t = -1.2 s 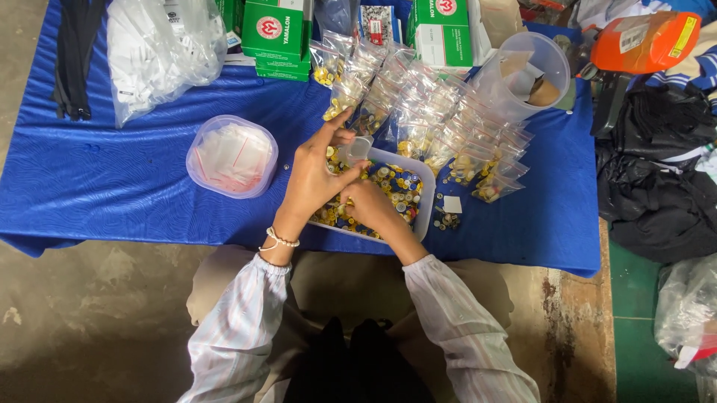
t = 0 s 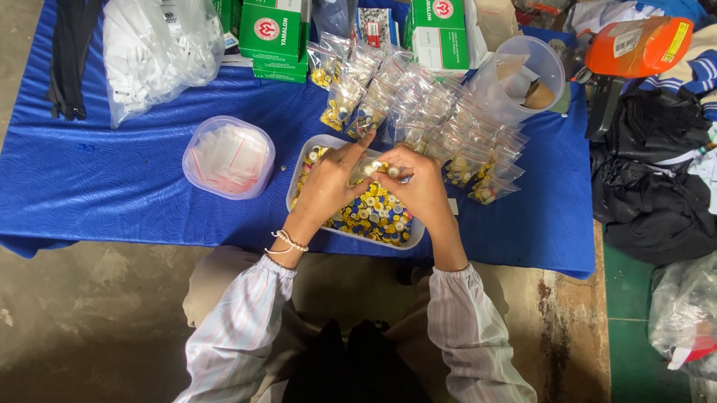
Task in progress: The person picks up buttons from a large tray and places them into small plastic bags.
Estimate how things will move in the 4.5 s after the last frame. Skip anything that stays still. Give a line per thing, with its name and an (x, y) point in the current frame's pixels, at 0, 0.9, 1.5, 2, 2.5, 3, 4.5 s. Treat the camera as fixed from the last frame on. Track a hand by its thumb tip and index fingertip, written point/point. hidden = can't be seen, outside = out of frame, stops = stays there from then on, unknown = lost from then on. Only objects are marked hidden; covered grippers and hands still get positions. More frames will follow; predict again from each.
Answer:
small clear zip bag with buttons: (365, 168) (352, 156) (348, 156) (369, 180) (370, 181) (377, 188) (373, 183)
handful of buttons: (382, 168) hidden hidden (402, 179) (397, 173) hidden hidden
left hand: (369, 181)/(375, 133) (357, 167)/(356, 116) (355, 166)/(349, 114) (373, 188)/(388, 147) (376, 191)/(388, 143) (375, 188)/(393, 147) (380, 169)/(390, 168)
right hand: (375, 174)/(377, 159) (387, 178)/(386, 170) (351, 215)/(350, 207) (383, 183)/(378, 169) (379, 169)/(375, 161) (382, 170)/(377, 167) (387, 160)/(390, 141)

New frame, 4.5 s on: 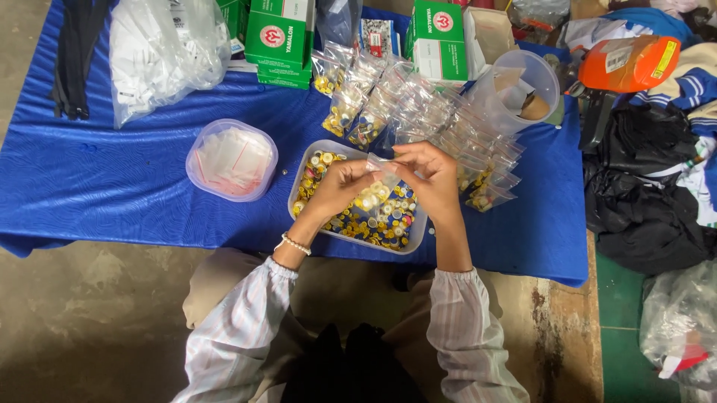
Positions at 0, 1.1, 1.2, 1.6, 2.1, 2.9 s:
small clear zip bag with buttons: (375, 187) (327, 79) stops
handful of buttons: hidden (437, 165) (437, 165) (433, 167) (407, 165) hidden
left hand: (383, 174)/(392, 173) (323, 74)/(332, 69) (326, 75)/(329, 59) (274, 77)/(262, 78) (234, 159)/(228, 153) (318, 158)/(327, 154)
right hand: (389, 165)/(393, 147) (410, 151)/(411, 144) (410, 151)/(410, 144) (403, 155)/(401, 150) (381, 160)/(381, 151) (364, 172)/(368, 148)

